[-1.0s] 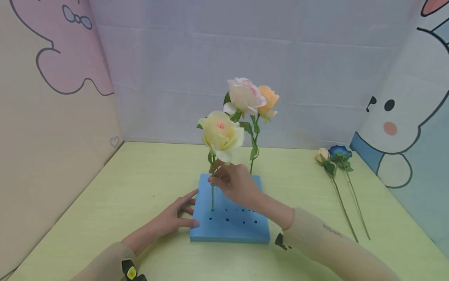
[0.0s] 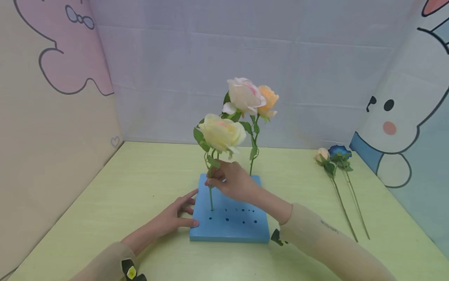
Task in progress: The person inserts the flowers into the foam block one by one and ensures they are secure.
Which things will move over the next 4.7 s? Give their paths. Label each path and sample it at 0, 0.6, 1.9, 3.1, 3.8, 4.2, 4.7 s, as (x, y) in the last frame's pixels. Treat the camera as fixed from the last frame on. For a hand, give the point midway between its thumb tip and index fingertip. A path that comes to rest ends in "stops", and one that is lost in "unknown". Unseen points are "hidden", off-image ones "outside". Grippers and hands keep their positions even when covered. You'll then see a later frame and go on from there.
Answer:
right hand: (206, 178) (207, 181) (208, 183) (215, 178) (254, 161) (282, 154) (313, 153)

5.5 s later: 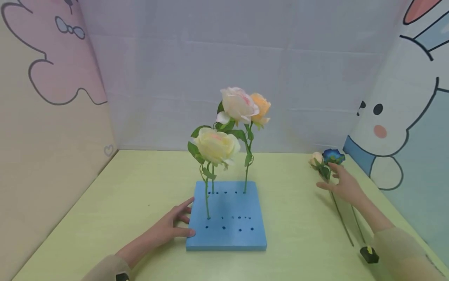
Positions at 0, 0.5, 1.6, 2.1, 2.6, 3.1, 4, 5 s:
peach rosebud with dark stem: (330, 186) (330, 186) (315, 189) (316, 190) (312, 179) (305, 162) (291, 148) (258, 144)
right hand: (322, 173) (325, 184) (313, 189) (313, 189) (308, 179) (301, 162) (286, 158) (252, 165)

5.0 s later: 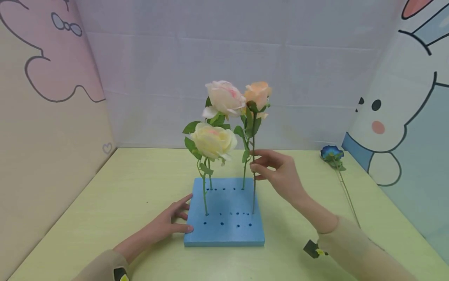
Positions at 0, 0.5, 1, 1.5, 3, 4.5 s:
peach rosebud with dark stem: (254, 138) (246, 144) (236, 149) (234, 151) (237, 162) (238, 161)
right hand: (249, 161) (239, 169) (232, 173) (229, 175) (231, 188) (232, 188)

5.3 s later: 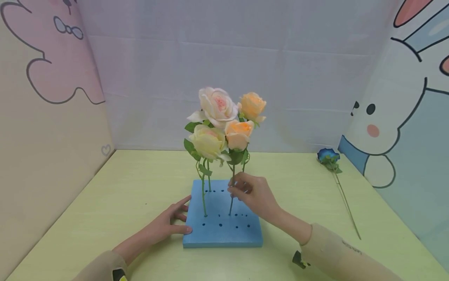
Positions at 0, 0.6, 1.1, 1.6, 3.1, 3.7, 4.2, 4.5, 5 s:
right hand: (228, 189) (230, 189) (243, 190) (259, 185) (314, 172) (331, 172) (337, 177) (337, 181) (337, 186)

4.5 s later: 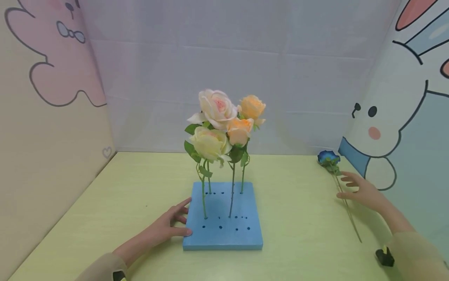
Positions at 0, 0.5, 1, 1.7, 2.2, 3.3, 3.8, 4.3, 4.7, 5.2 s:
blue rose: (340, 185) (340, 185) (336, 184) (331, 183) (318, 170) (282, 152) (276, 148) (271, 143) (264, 144) (262, 145)
right hand: (337, 183) (337, 188) (335, 188) (330, 185) (317, 175) (279, 176) (269, 175) (263, 173) (258, 174) (254, 173)

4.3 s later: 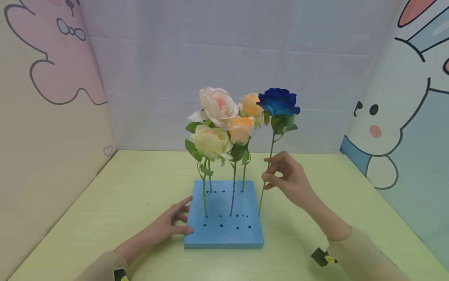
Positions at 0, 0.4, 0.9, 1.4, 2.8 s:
blue rose: (273, 141) (267, 142) (264, 143) (259, 144) (257, 155)
right hand: (264, 172) (259, 172) (255, 171) (250, 171) (245, 181)

